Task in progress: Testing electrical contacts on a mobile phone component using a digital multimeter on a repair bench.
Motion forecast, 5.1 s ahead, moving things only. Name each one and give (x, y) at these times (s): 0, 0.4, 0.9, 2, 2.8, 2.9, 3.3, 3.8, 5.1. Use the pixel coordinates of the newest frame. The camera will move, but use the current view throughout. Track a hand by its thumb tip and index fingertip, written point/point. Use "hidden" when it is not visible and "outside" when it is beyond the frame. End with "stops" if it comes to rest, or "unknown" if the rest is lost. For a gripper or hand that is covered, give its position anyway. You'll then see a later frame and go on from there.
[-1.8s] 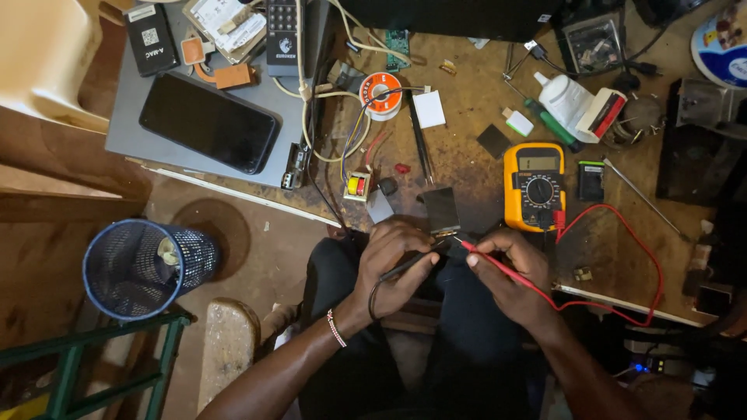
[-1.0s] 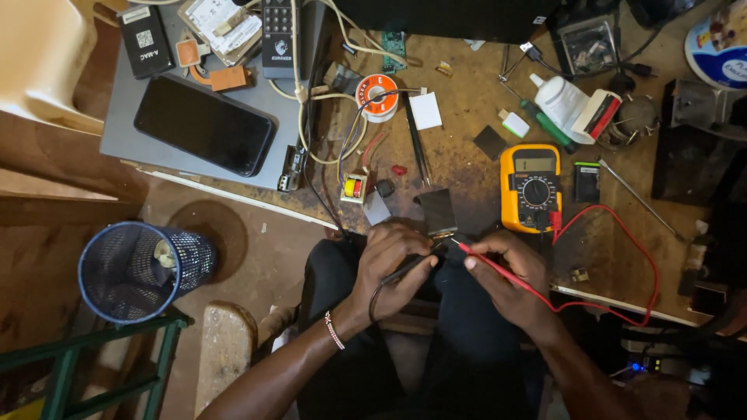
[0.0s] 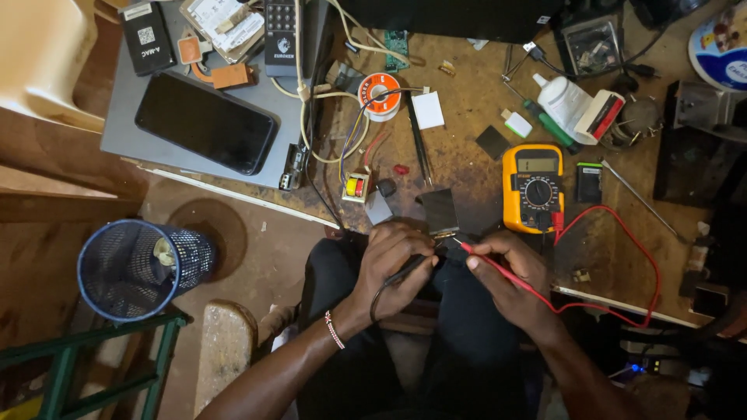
black multimeter probe: (410, 266) (407, 261) (397, 255) (398, 256) (396, 259) (396, 260) (401, 261) (401, 261) (407, 263)
left hand: (438, 257)/(433, 255) (438, 256)/(430, 250) (427, 243)/(428, 236) (425, 250)/(432, 239) (421, 244)/(435, 238) (423, 243)/(435, 238) (429, 251)/(437, 241) (427, 250)/(439, 240) (434, 257)/(435, 242)

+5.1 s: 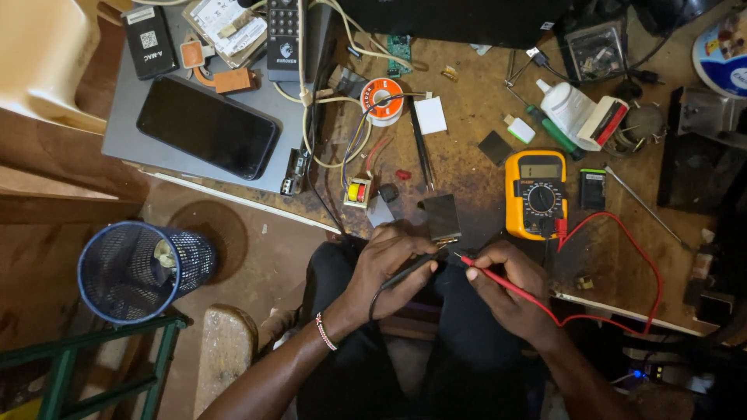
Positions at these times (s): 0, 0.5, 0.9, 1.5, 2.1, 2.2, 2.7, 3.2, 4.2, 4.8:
left hand: (437, 264)/(438, 249) (437, 266)/(438, 252) (439, 269)/(446, 256) (439, 269)/(444, 257) (426, 261)/(427, 259) (424, 264)/(422, 261) (429, 261)/(433, 259) (438, 259)/(449, 252) stops

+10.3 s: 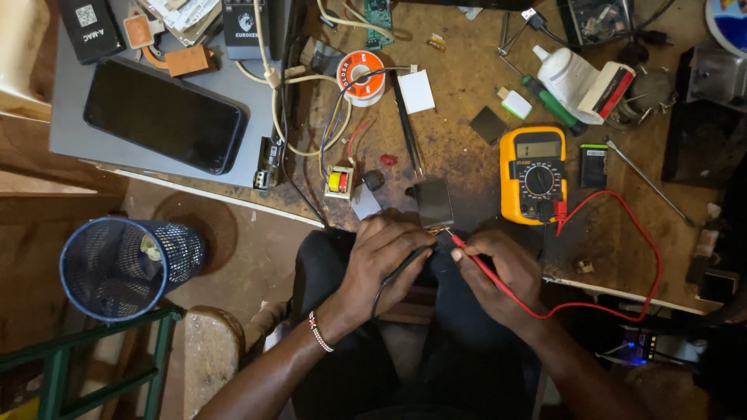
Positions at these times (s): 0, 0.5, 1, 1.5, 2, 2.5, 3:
red multimeter probe: (480, 264) (477, 264) (477, 263) (480, 263) (496, 267) (509, 292) (504, 287)
black multimeter probe: (403, 266) (402, 266) (402, 266) (403, 267) (406, 261) (456, 316) (487, 301)
left hand: (427, 249)/(436, 239) (429, 249)/(438, 240) (428, 249)/(437, 240) (429, 251)/(437, 241) (435, 256)/(435, 242) (492, 302)/(490, 291) (483, 328)/(486, 321)
right hand: (461, 249)/(466, 248) (458, 251)/(464, 247) (460, 249)/(463, 249) (460, 253)/(468, 248) (469, 254)/(470, 242) (490, 295)/(478, 269) (477, 295)/(477, 270)

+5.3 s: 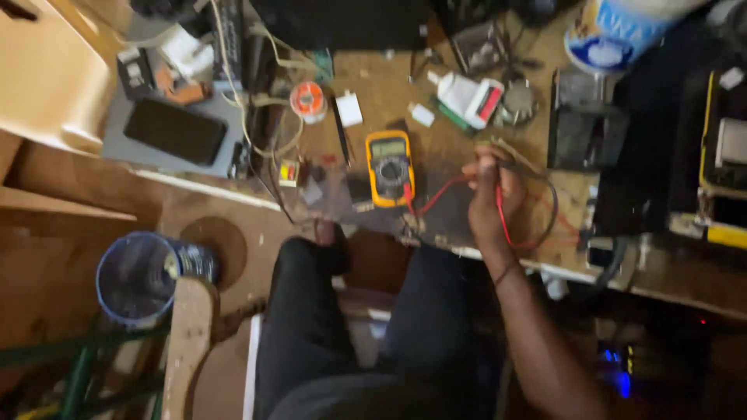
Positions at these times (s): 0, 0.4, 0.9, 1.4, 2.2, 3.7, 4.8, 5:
red multimeter probe: (500, 198) (534, 199) (458, 196) (532, 190) (519, 191) hidden (428, 176) (422, 181)
black multimeter probe: (514, 167) (548, 164) (475, 183) (544, 152) (527, 149) hidden (430, 198) (428, 204)
small white phone LCD screen: (733, 142) (733, 142) (733, 142) (733, 142) (733, 142) (557, 172) (379, 189) (385, 192)
left hand: outside (391, 314)/(400, 316) (447, 323)/(454, 324) (471, 291)/(471, 286) (440, 167)/(441, 136) (545, 169)/(555, 149) (368, 188)/(366, 184) (375, 191)/(374, 187)
right hand: (490, 158)/(476, 151) (538, 155)/(518, 149) (440, 180)/(436, 174) (527, 147)/(505, 147) (503, 145)/(489, 150) (473, 155)/(463, 156) (408, 184)/(401, 175) (408, 189)/(399, 181)

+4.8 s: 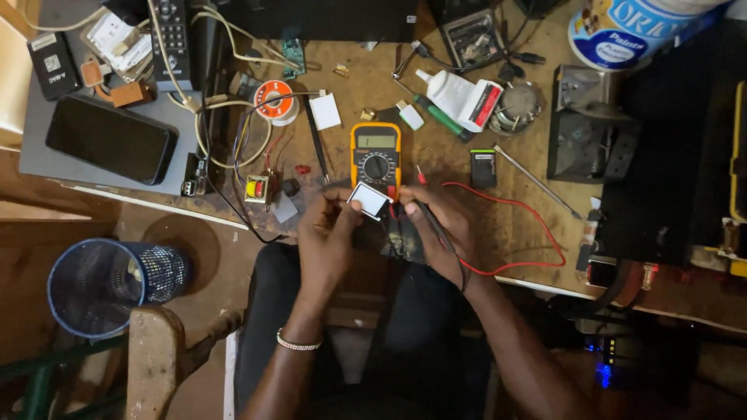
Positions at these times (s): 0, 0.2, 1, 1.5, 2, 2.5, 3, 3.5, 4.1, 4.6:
red multimeter probe: (430, 196) (423, 202) (451, 203) (441, 210) (465, 226) (455, 261) (449, 262) stops
black multimeter probe: (432, 222) (429, 230) (441, 211) (414, 202) (366, 248) (370, 247) stops
small white phone LCD screen: (369, 199) (377, 207) (418, 219) stops
left hand: (357, 202)/(354, 196) (366, 207)/(365, 202) (406, 226)/(410, 202) (377, 231)/(385, 216) (380, 251)/(362, 241) (383, 247)/(381, 239) (386, 245)/(387, 238) (392, 245)/(392, 237) stops
right hand: (406, 204)/(398, 192) (406, 211)/(395, 200) (430, 193)/(423, 178) (419, 206)/(415, 184) (441, 215)/(438, 201) (435, 250)/(444, 248) (427, 252)/(433, 254) (426, 250)/(430, 250) stops

